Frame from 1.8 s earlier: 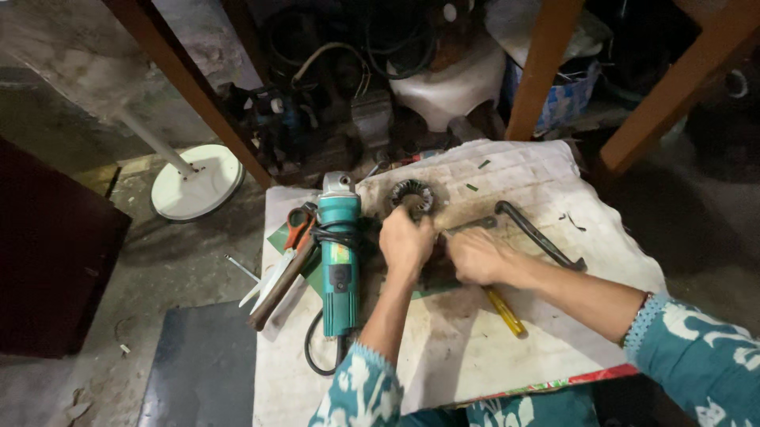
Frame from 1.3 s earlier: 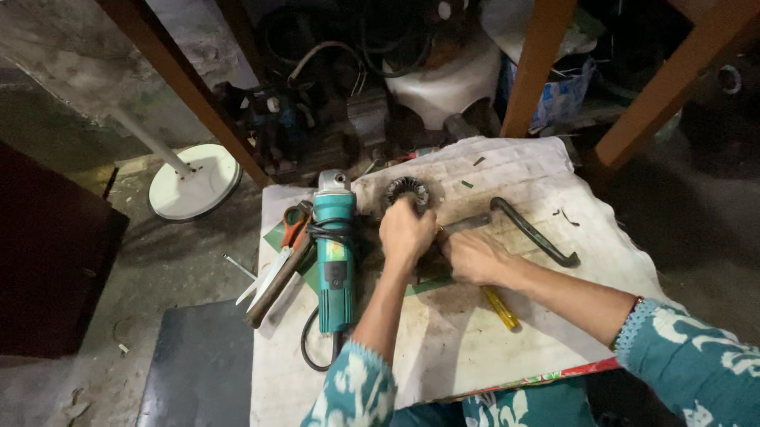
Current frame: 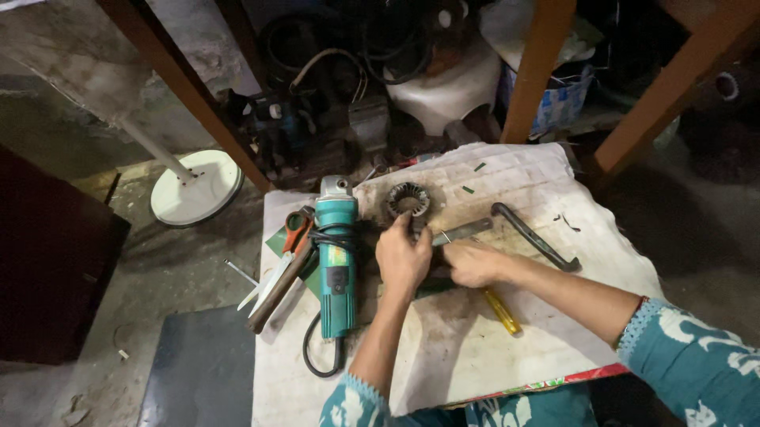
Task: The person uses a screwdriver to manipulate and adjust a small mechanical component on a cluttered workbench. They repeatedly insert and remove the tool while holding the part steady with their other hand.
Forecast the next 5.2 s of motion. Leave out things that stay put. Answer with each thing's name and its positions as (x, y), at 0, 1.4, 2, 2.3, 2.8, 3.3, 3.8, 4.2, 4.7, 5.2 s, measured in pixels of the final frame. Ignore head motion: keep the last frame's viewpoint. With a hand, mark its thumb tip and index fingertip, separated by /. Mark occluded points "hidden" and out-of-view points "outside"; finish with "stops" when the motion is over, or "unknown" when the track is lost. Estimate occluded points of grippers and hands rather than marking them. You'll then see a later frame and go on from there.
dark fan stator with metal shaft: (427, 259) (426, 262) (404, 248) (402, 247) (404, 251) (405, 252) (416, 247) (426, 249) (405, 252) (438, 238)
dark piece of sandpaper: hidden (458, 265) (486, 251) (485, 249) hidden hidden hidden hidden hidden (506, 249)
left hand: (429, 230)/(414, 216) (423, 228)/(412, 209) (388, 194)/(386, 206) (383, 203)/(384, 208) (393, 201)/(383, 212) (401, 209)/(383, 209) (416, 206)/(404, 206) (425, 203)/(408, 205) (390, 214)/(374, 212) (438, 191)/(418, 191)
right hand: (453, 274)/(454, 268) (451, 250)/(450, 259) (498, 238)/(483, 253) (499, 236)/(480, 253) (467, 230)/(466, 224) (435, 241)/(443, 239) (455, 212)/(457, 219) (486, 235)/(491, 215) (463, 244)/(465, 225) (483, 243)/(491, 235)

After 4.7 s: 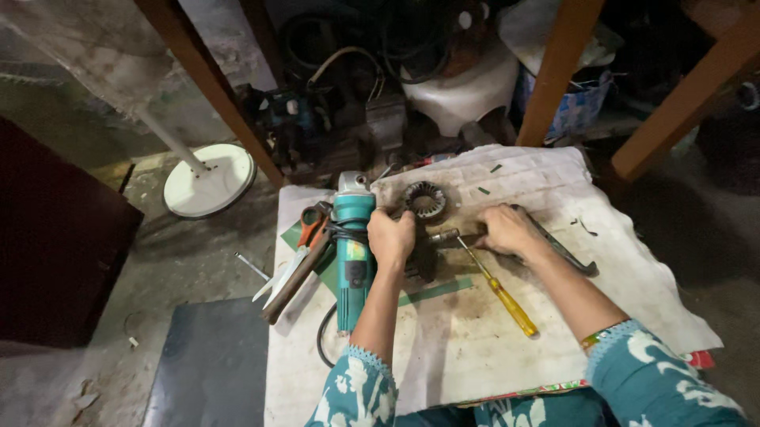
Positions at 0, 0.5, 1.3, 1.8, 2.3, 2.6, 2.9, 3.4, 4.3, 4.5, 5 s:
dark fan stator with metal shaft: (422, 249) (453, 236) (441, 249) stops
flat metal file: (473, 235) (493, 218) (482, 219) (477, 224) (470, 214) (479, 227) (468, 212) (470, 219) (468, 213) (482, 242) (469, 222)
left hand: (408, 210)/(391, 209) (455, 189)/(435, 190) (432, 200)/(421, 199) (440, 201)/(426, 201) stops
right hand: (478, 243)/(481, 225) (500, 242)/(508, 235) (486, 247)/(486, 219) (487, 254)/(484, 224) (483, 241)/(476, 217) (487, 260)/(482, 229) (477, 241)/(474, 219) (481, 254)/(476, 225) (481, 245)/(476, 219) (496, 272)/(491, 245) (483, 247)/(480, 222)

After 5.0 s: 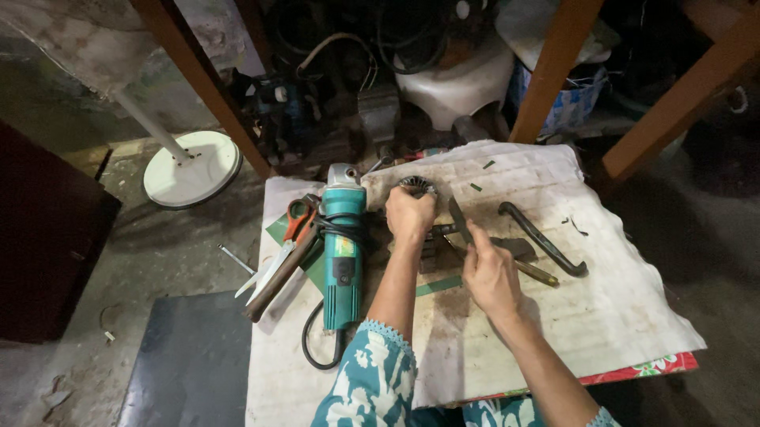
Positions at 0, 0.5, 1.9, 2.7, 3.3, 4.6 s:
dark fan stator with metal shaft: (429, 244) (431, 245) (426, 242) (426, 242) (427, 244) (414, 240)
flat metal file: (461, 223) (460, 224) (453, 207) (456, 218) (452, 207) (456, 221)
right hand: (472, 246)/(470, 219) (471, 260)/(472, 227) (465, 248)/(462, 214) (466, 261)/(467, 225) (462, 242)/(458, 210) (466, 246)/(466, 222)

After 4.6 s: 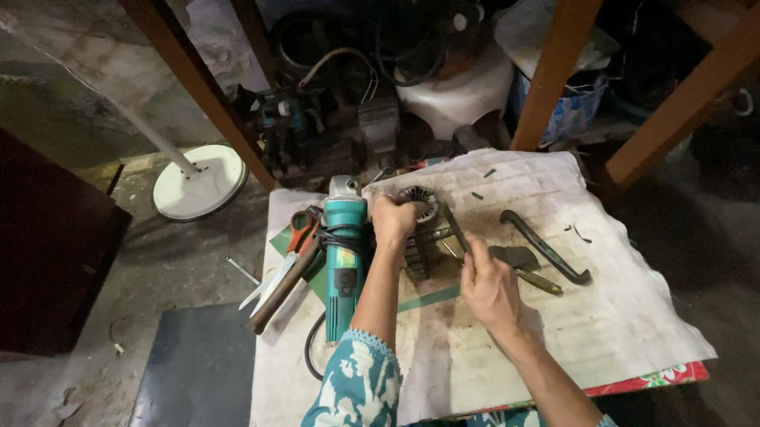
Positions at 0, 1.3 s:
dark fan stator with metal shaft: (416, 248) (442, 257)
left hand: (423, 207)/(405, 204) (476, 222)/(464, 211)
right hand: (467, 254)/(467, 230) (492, 270)/(493, 257)

